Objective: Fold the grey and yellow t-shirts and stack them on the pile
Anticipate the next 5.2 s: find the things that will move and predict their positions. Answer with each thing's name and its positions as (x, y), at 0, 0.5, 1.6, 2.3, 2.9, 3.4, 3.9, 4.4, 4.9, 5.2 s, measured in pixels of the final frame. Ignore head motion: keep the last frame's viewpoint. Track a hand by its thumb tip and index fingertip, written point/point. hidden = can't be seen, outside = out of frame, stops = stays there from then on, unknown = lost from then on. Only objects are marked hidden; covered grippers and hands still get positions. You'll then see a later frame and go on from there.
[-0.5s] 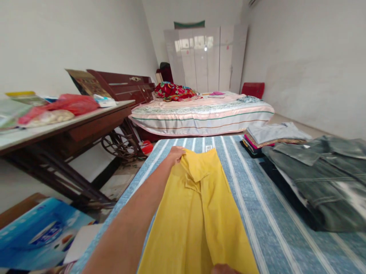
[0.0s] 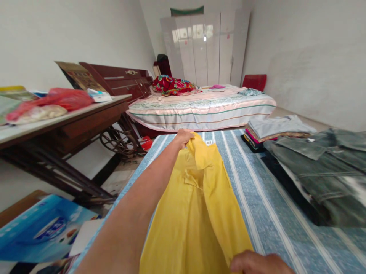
yellow t-shirt: (194, 199) (194, 196) (199, 181) stops
left hand: (194, 136)/(194, 137) (185, 150)/(185, 150) (197, 160)/(202, 158) (185, 157)/(188, 154) (179, 155)/(182, 152) (198, 147)/(200, 146) (215, 145)/(214, 145) (216, 144)/(215, 143) (216, 143)/(216, 140) (215, 142)/(216, 139)

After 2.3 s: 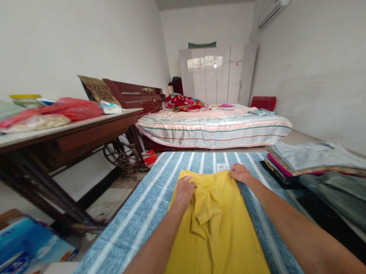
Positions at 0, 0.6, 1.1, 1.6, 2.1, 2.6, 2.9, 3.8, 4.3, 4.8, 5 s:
yellow t-shirt: (213, 225) (211, 224) (212, 222) (216, 222) (214, 223) (214, 223) (213, 223) (213, 225) (211, 225) (209, 227) (210, 233)
left hand: (195, 186)/(199, 181) (187, 181)/(190, 177) (211, 172)/(214, 171) (232, 171)/(231, 171) (233, 169)/(232, 167) (233, 167)/(233, 164) (232, 166)/(232, 162) (230, 172)/(233, 171) (227, 179)/(227, 178) (228, 182)/(228, 180) (233, 195)/(232, 190)
right hand: (227, 172)/(229, 170) (230, 172)/(234, 173) (229, 177)/(235, 179) (233, 178)/(234, 180) (237, 177)/(236, 180) (238, 177)/(236, 179) (237, 176)/(236, 179) (234, 179)/(233, 177) (230, 177)/(231, 174) (230, 179)/(231, 175) (230, 181)/(232, 176)

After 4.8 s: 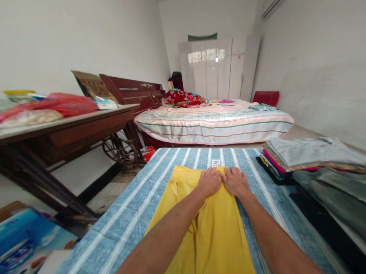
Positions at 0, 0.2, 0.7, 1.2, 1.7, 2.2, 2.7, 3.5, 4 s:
yellow t-shirt: (200, 221) (200, 226) (200, 239) outside outside outside outside outside outside
left hand: (221, 177)/(221, 176) (225, 191)/(224, 185) outside/(192, 261) (204, 232)/(201, 240) (203, 226)/(204, 218) (209, 255)/(203, 232) (201, 259)/(203, 235) (234, 270)/(219, 234) (227, 272)/(221, 236)
right hand: (223, 174)/(225, 171) (224, 176)/(226, 172) (223, 180)/(225, 172) outside unknown

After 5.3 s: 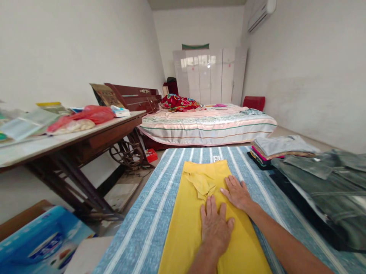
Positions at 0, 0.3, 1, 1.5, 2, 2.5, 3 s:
yellow t-shirt: (209, 213) (206, 206) (210, 194) (210, 194) (209, 194) (211, 204) (215, 220)
left hand: (233, 218)/(224, 204) (230, 210)/(225, 201) (223, 161)/(225, 160) (225, 161)/(227, 161) (227, 162)/(227, 160) (228, 172)/(226, 169) (230, 234)/(222, 214)

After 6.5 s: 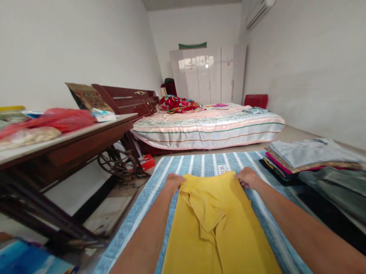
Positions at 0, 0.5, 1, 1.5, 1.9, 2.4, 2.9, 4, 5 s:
yellow t-shirt: (213, 228) (216, 230) outside outside outside outside outside outside outside
left hand: (185, 180)/(183, 180) (189, 170)/(188, 173) outside/(177, 270) outside outside outside outside outside outside

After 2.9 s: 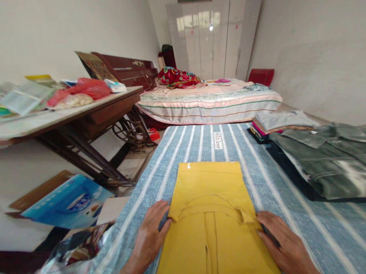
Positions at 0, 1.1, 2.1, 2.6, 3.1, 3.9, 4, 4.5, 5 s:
yellow t-shirt: (212, 215) (214, 216) (212, 216) (209, 198) (206, 168) (206, 172) stops
left hand: (168, 219)/(170, 208) (169, 219)/(172, 209) (169, 215)/(176, 209) (176, 159)/(179, 161) (191, 130)/(192, 129) (194, 146)/(195, 144) (199, 149)/(200, 147) (204, 157)/(205, 159) (202, 163)/(205, 156)
right hand: (262, 234)/(257, 220) (262, 235)/(257, 222) (256, 221)/(247, 211) (245, 164)/(243, 169) unknown

